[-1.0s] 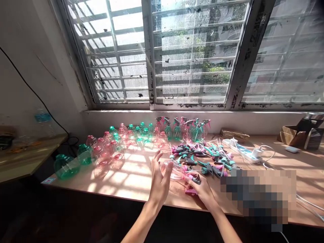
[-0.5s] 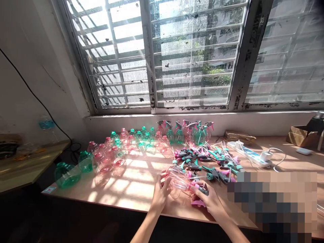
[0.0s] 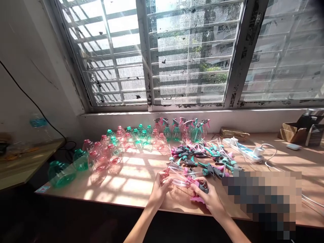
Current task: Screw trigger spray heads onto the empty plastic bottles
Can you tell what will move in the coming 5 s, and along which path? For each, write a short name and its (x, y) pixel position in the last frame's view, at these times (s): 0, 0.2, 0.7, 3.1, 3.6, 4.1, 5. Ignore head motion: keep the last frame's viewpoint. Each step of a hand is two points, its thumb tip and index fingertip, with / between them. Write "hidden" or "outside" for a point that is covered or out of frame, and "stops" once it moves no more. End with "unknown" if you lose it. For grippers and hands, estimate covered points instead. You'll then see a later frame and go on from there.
clear pink plastic bottle: (178, 177) (179, 177) (179, 175) (177, 183) (177, 182) (178, 184) (183, 176)
left hand: (172, 177)/(168, 176) (171, 177)/(168, 178) (175, 181)/(171, 167) unknown
right hand: (193, 185)/(194, 184) (193, 184)/(194, 183) (192, 184)/(193, 181) (193, 187)/(194, 183) (193, 187)/(195, 185) (194, 187)/(195, 185) (198, 180)/(198, 182)

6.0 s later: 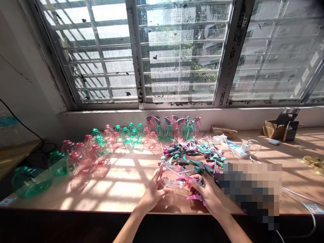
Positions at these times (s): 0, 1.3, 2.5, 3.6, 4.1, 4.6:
clear pink plastic bottle: (173, 176) (173, 179) (171, 180) (169, 184) stops
pink and grey trigger spray head: (197, 184) (196, 186) (195, 189) (194, 191) stops
left hand: (172, 188)/(165, 164) (172, 189)/(165, 167) (171, 186)/(164, 164) (163, 200)/(154, 171) (164, 204)/(154, 171) (162, 202)/(155, 173)
right hand: (190, 181)/(191, 183) (188, 186)/(189, 185) stops

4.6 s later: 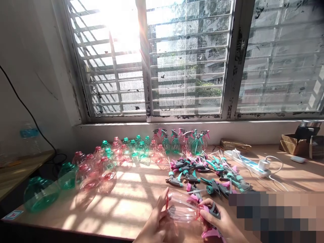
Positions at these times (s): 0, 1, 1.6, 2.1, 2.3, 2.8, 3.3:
right hand: (201, 211)/(200, 209) (201, 214)/(200, 209) (200, 218)/(198, 211) (200, 216)/(198, 211) stops

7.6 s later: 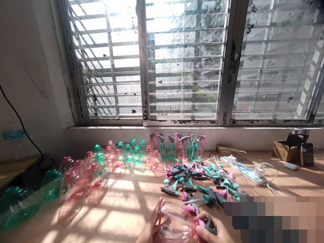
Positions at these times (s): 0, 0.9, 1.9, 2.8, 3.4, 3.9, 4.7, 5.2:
left hand: (165, 242)/(162, 199) outside/(164, 200) (170, 242)/(162, 199) (170, 241)/(163, 198) outside/(162, 200) outside/(161, 199) outside/(161, 200) (170, 242)/(163, 200)

